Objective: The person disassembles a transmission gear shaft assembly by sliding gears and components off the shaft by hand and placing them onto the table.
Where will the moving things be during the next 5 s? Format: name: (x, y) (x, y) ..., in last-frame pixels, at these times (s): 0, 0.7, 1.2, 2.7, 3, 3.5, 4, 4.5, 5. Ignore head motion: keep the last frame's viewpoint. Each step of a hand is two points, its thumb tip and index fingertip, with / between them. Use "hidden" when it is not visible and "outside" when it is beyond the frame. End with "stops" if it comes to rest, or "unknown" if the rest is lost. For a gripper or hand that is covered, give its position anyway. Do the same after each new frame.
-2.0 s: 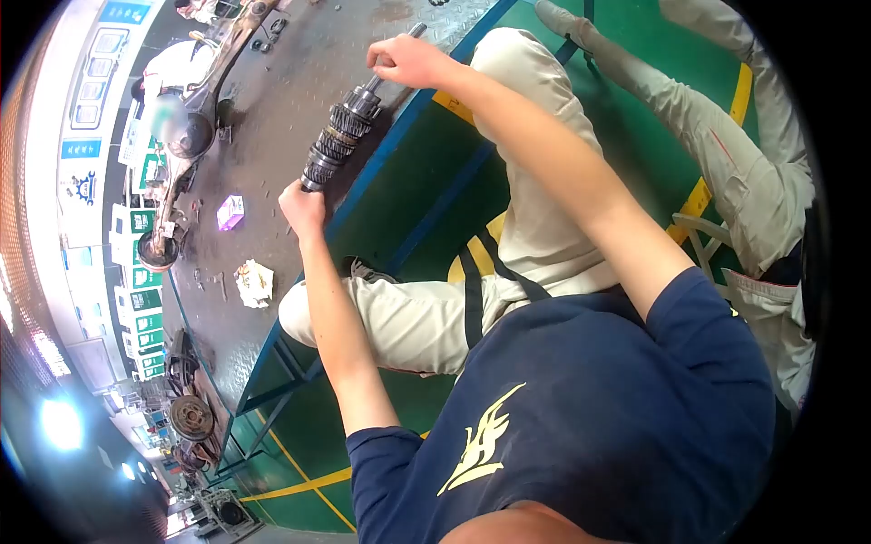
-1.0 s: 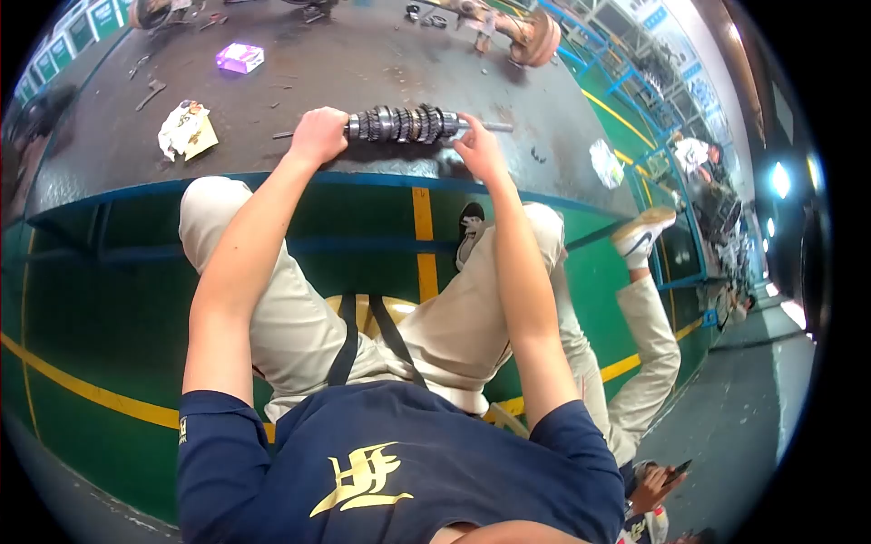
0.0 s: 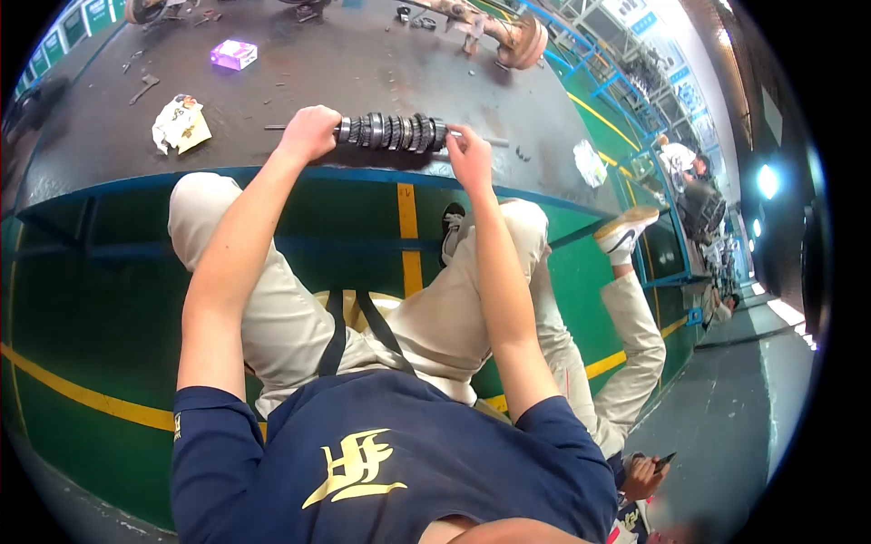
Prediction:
round metal bearing: (438, 135) (442, 134) (440, 136) (448, 140) (449, 141) (448, 141) (460, 143) (498, 150) (477, 145)
left hand: (327, 132)/(329, 129) (327, 130)/(332, 125) (328, 115)/(337, 108) (333, 114)/(337, 111) (332, 116)/(339, 111) (334, 114)/(339, 110) (337, 123)/(340, 115) stops
right hand: (449, 140)/(451, 130) (462, 145)/(455, 132) (449, 144)/(455, 145) (451, 142)/(455, 144) (457, 141)/(460, 144) (455, 157)/(466, 129) (462, 152)/(462, 128) (492, 161)/(510, 148) (472, 153)/(478, 157)

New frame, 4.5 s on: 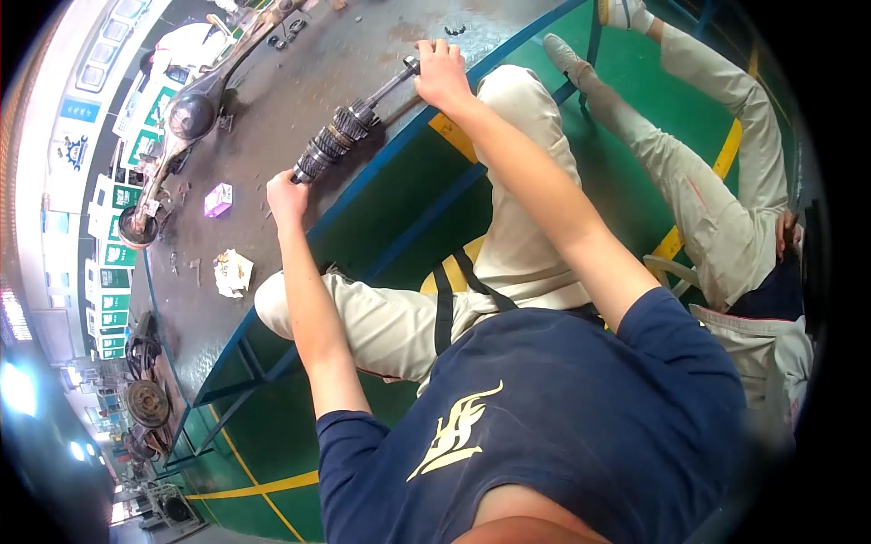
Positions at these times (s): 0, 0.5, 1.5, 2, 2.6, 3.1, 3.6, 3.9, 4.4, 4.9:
round metal bearing: (412, 64) (393, 81) (464, 44) (454, 41) (440, 38) (420, 62) (402, 70) (414, 64) (382, 95) (374, 100)
right hand: (418, 77)/(418, 51) (396, 92)/(407, 86) (447, 14)/(453, 4) (459, 48)/(458, 35) (430, 29)/(435, 37) (402, 49)/(414, 57) (406, 95)/(390, 55) (431, 83)/(409, 46) (410, 77)/(399, 66) (386, 99)/(369, 90)

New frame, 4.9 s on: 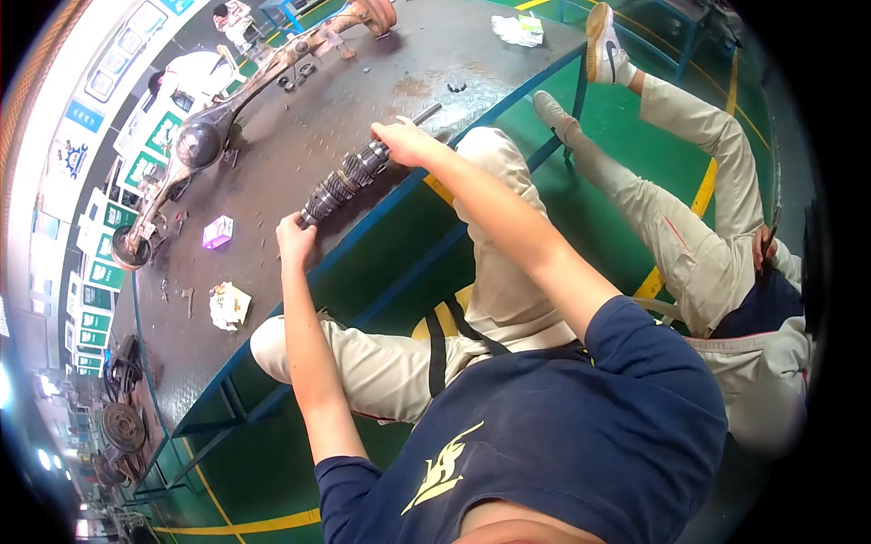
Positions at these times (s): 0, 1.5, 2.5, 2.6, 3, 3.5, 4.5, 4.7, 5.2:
right hand: (392, 149)/(377, 139) (396, 150)/(383, 143) (381, 153)/(359, 145) (382, 156)/(360, 145) (387, 157)/(361, 143) (393, 144)/(376, 139) (393, 154)/(372, 136) (388, 149)/(372, 134) (383, 145)/(358, 131)

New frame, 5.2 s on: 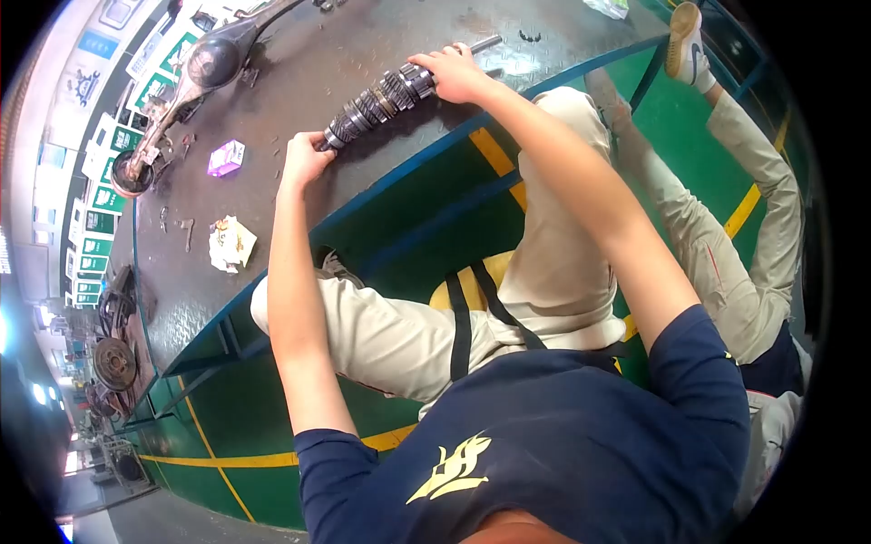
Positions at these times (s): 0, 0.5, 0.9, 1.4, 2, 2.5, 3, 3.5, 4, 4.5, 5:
transmission gear shaft: (376, 105) (377, 103) (379, 106) (390, 105) (388, 108) (394, 104) (393, 115) (395, 111) (391, 106) (386, 105) (387, 114)
round metal bearing: (423, 78) (426, 77) (427, 77) hidden hidden hidden hidden hidden hidden (442, 76) (439, 81)
left hand: (329, 153)/(328, 143) (334, 143)/(328, 134) (331, 145)/(325, 138) (336, 151)/(331, 140) (348, 159)/(328, 153) (336, 150)/(334, 140) (325, 155)/(327, 154) (339, 159)/(334, 154) (327, 151)/(328, 150) (327, 142)/(326, 142) (327, 150)/(326, 151)
right hand: (439, 80)/(411, 59) (440, 83)/(432, 70) (439, 85)/(432, 71) (445, 98)/(442, 89) (433, 92)/(429, 78) (459, 88)/(457, 77) (465, 97)/(462, 88) (440, 93)/(441, 82) (453, 91)/(453, 91) (457, 82)/(446, 71) (448, 87)/(440, 73)

